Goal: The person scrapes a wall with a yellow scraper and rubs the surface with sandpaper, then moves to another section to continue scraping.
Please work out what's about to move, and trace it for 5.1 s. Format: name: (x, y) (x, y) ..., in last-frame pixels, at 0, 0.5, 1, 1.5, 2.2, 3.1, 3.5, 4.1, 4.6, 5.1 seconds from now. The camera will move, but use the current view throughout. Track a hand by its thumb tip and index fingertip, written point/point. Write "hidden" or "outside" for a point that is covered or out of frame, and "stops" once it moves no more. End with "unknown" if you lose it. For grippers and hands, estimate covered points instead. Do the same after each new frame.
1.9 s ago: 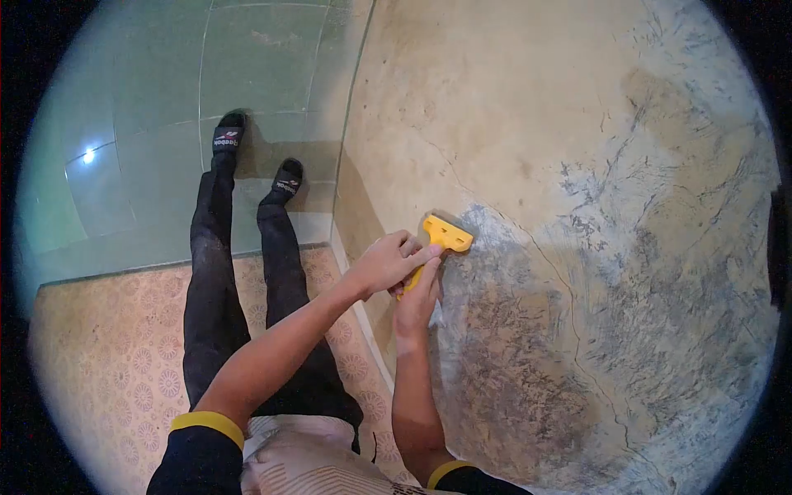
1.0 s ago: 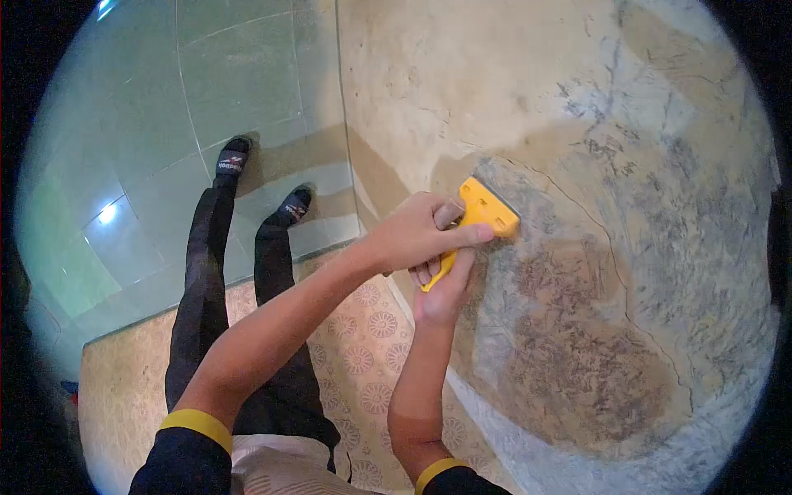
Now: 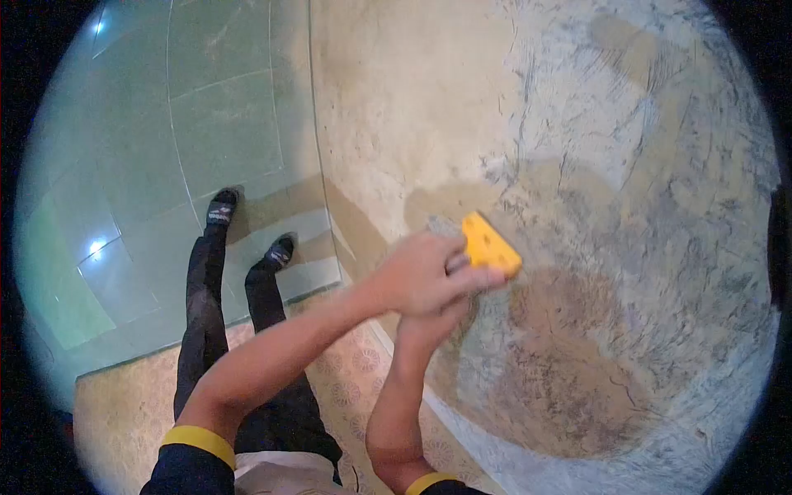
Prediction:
yellow scraper: (485, 250) (473, 261) (479, 223) (468, 222) (453, 203) (459, 208) (460, 195) (457, 176) (454, 162) (453, 169)
folded piece of sandpaper: (455, 261) (433, 250) (434, 214) (431, 224) (390, 271) (387, 279) (390, 271) hidden hidden hidden
left hand: (492, 268)/(448, 264) (470, 254)/(459, 278) (475, 215)/(453, 249) (464, 219)/(452, 253) (447, 198)/(435, 238) (446, 193)/(436, 228) (450, 173)/(437, 214) (443, 158)/(432, 199) (439, 161)/(424, 203) (445, 165)/(428, 205)
right hand: (437, 270)/(439, 269) (473, 279)/(439, 282) (479, 243)/(443, 250) (472, 244)/(441, 251) (453, 218)/(432, 224) (460, 215)/(437, 217) (461, 191)/(436, 203) (456, 184)/(429, 191) (457, 189)/(431, 202) (453, 191)/(428, 198)

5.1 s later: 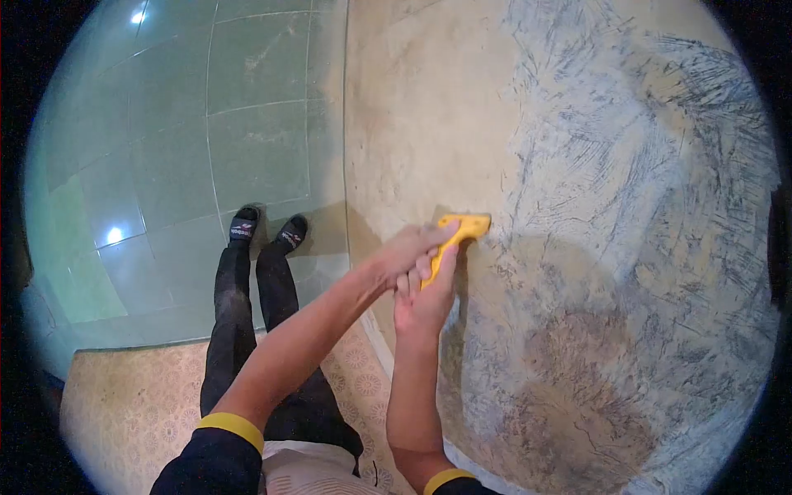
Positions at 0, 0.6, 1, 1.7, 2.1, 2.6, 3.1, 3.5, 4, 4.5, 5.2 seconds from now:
yellow scraper: (458, 233) (457, 226) (466, 253) (466, 230) (470, 225) (473, 233) (469, 172) (477, 192) (486, 157) (482, 215) (491, 120)
left hand: (452, 229)/(434, 261) (453, 221)/(444, 258) (457, 233)/(439, 273) (457, 220)/(447, 258) (458, 213)/(449, 252) (467, 217)/(456, 260) (465, 165)/(456, 204) (471, 175)/(460, 215) (484, 149)/(473, 191) (475, 196)/(458, 240) (485, 110)/(465, 155)
right hand: (455, 253)/(433, 257) (459, 243)/(437, 248) (460, 259)/(439, 260) (464, 244)/(442, 244) (469, 243)/(447, 251) (476, 246)/(454, 251) (473, 188)/(450, 195) (482, 199)/(456, 208) (494, 172)/(469, 183) (485, 230)/(460, 236) (495, 140)/(471, 147)

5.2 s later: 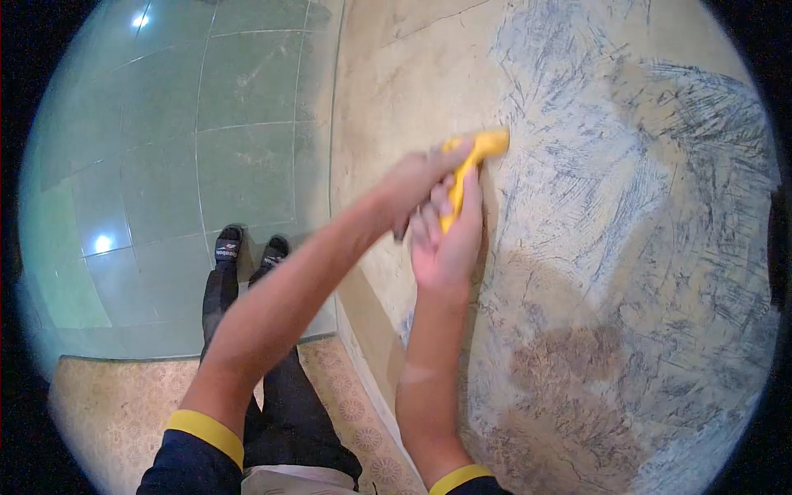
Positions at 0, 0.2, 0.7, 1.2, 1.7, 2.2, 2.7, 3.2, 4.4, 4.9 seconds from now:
yellow scraper: (474, 153) (465, 257) (469, 111) (453, 263) (446, 127) (461, 149) (458, 215) (453, 223) (441, 179) (443, 151)
folded piece of sandpaper: (401, 230) (395, 322) (401, 200) (388, 202) (375, 203) (389, 225) (380, 256) (371, 286) (362, 242) (370, 223)
left hand: (468, 143)/(447, 189) (461, 252)/(444, 285) (453, 117)/(445, 152) (444, 264)/(438, 293) (443, 121)/(432, 161) (460, 146)/(446, 190) (457, 208)/(447, 247) (449, 220)/(434, 260) (438, 179)/(420, 217) (432, 153)/(423, 192)
right hand: (478, 174)/(453, 183) (466, 280)/(440, 286) (470, 121)/(448, 131) (453, 278)/(425, 276) (451, 143)/(422, 142) (472, 159)/(441, 160) (463, 235)/(433, 229) (453, 242)/(424, 238) (443, 192)/(414, 194) (443, 166)/(415, 173)

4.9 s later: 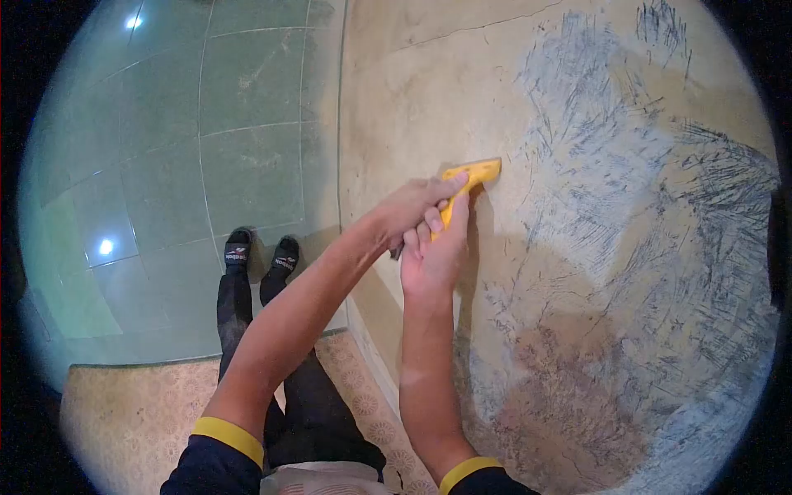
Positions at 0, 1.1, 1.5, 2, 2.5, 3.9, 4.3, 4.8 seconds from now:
yellow scraper: (468, 181) (314, 342) (344, 422) (437, 488) (415, 419) (381, 393) (373, 400) (374, 397)
folded piece of sandpaper: (396, 250) (291, 395) (310, 480) outside (451, 342) (464, 352) (471, 346) (462, 388)
left hand: (456, 181)/(447, 218) (319, 355)/(321, 363) (322, 458)/(331, 426) outside/(358, 490) (453, 358)/(457, 343) (460, 377)/(462, 362) (463, 374)/(466, 359) (462, 409)/(472, 397)
right hand: (469, 198)/(441, 205) (329, 361)/(313, 379) (305, 448)/(310, 447) (388, 493)/outside (391, 437)/(397, 441) (368, 417)/(371, 403) (364, 421)/(366, 425) (362, 424)/(359, 411)

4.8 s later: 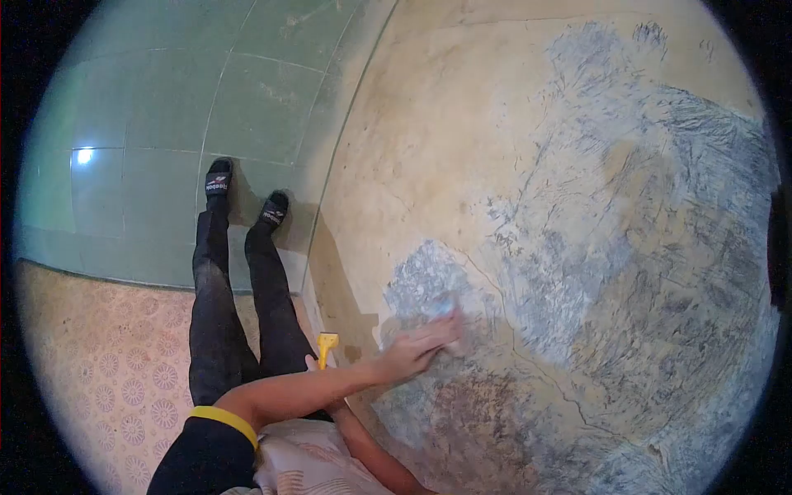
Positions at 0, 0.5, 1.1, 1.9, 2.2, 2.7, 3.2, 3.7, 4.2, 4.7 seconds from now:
yellow scraper: (325, 346) (336, 330) (353, 304) (335, 285) (343, 293) (356, 307) (370, 317) (398, 376) (394, 404) (406, 399)
folded piece of sandpaper: (447, 318) (478, 236) (497, 96) (526, 50) (519, 140) (523, 131) (538, 50) (388, 244) (162, 465) outside
left hand: (442, 346)/(457, 330) (471, 266)/(479, 252) (502, 115)/(500, 107) (536, 53)/(530, 64) (520, 158)/(524, 152) (524, 160)/(532, 143) (548, 69)/(544, 58) (380, 261)/(381, 249) (156, 476)/(144, 452) outside
right hand: (306, 374)/(305, 361) (315, 351)/(317, 359) (325, 305)/(321, 319) (307, 282)/(293, 295) (296, 301)/(292, 317) (327, 302)/(323, 316) (350, 323)/(343, 341) (396, 392)/(385, 399) (402, 432)/(377, 410) (365, 431)/(366, 411)

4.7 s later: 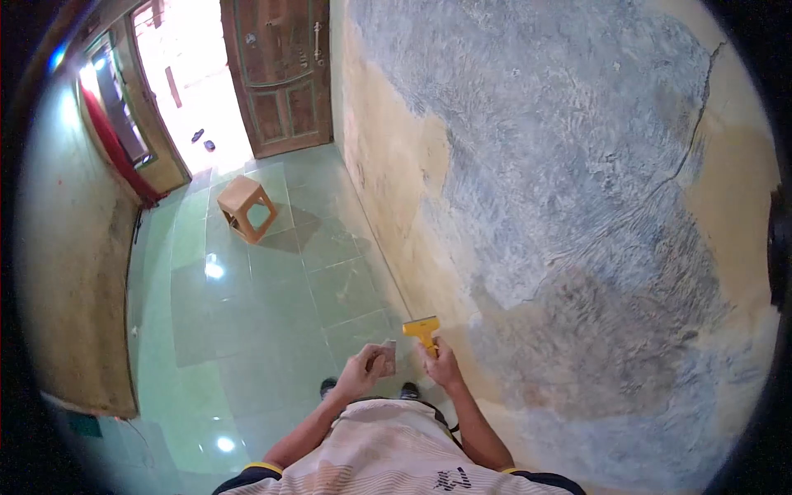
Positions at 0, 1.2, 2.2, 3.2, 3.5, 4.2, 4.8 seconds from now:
yellow scraper: (423, 332) (340, 241) (353, 175) (399, 149) (427, 145) (417, 154) (422, 144)
folded piece of sandpaper: (385, 359) (273, 250) (332, 168) (386, 138) (411, 137) (409, 141) (401, 142)
left hand: (383, 358)/(382, 354) (284, 247)/(286, 249) (336, 173)/(333, 179) (393, 141)/(388, 150) (419, 139)/(414, 148) (411, 147)/(405, 152) (419, 131)/(419, 156)
right hand: (420, 345)/(426, 349) (340, 248)/(334, 262) (343, 178)/(339, 182) (390, 150)/(391, 155) (419, 146)/(414, 151) (402, 152)/(415, 160) (410, 141)/(423, 145)

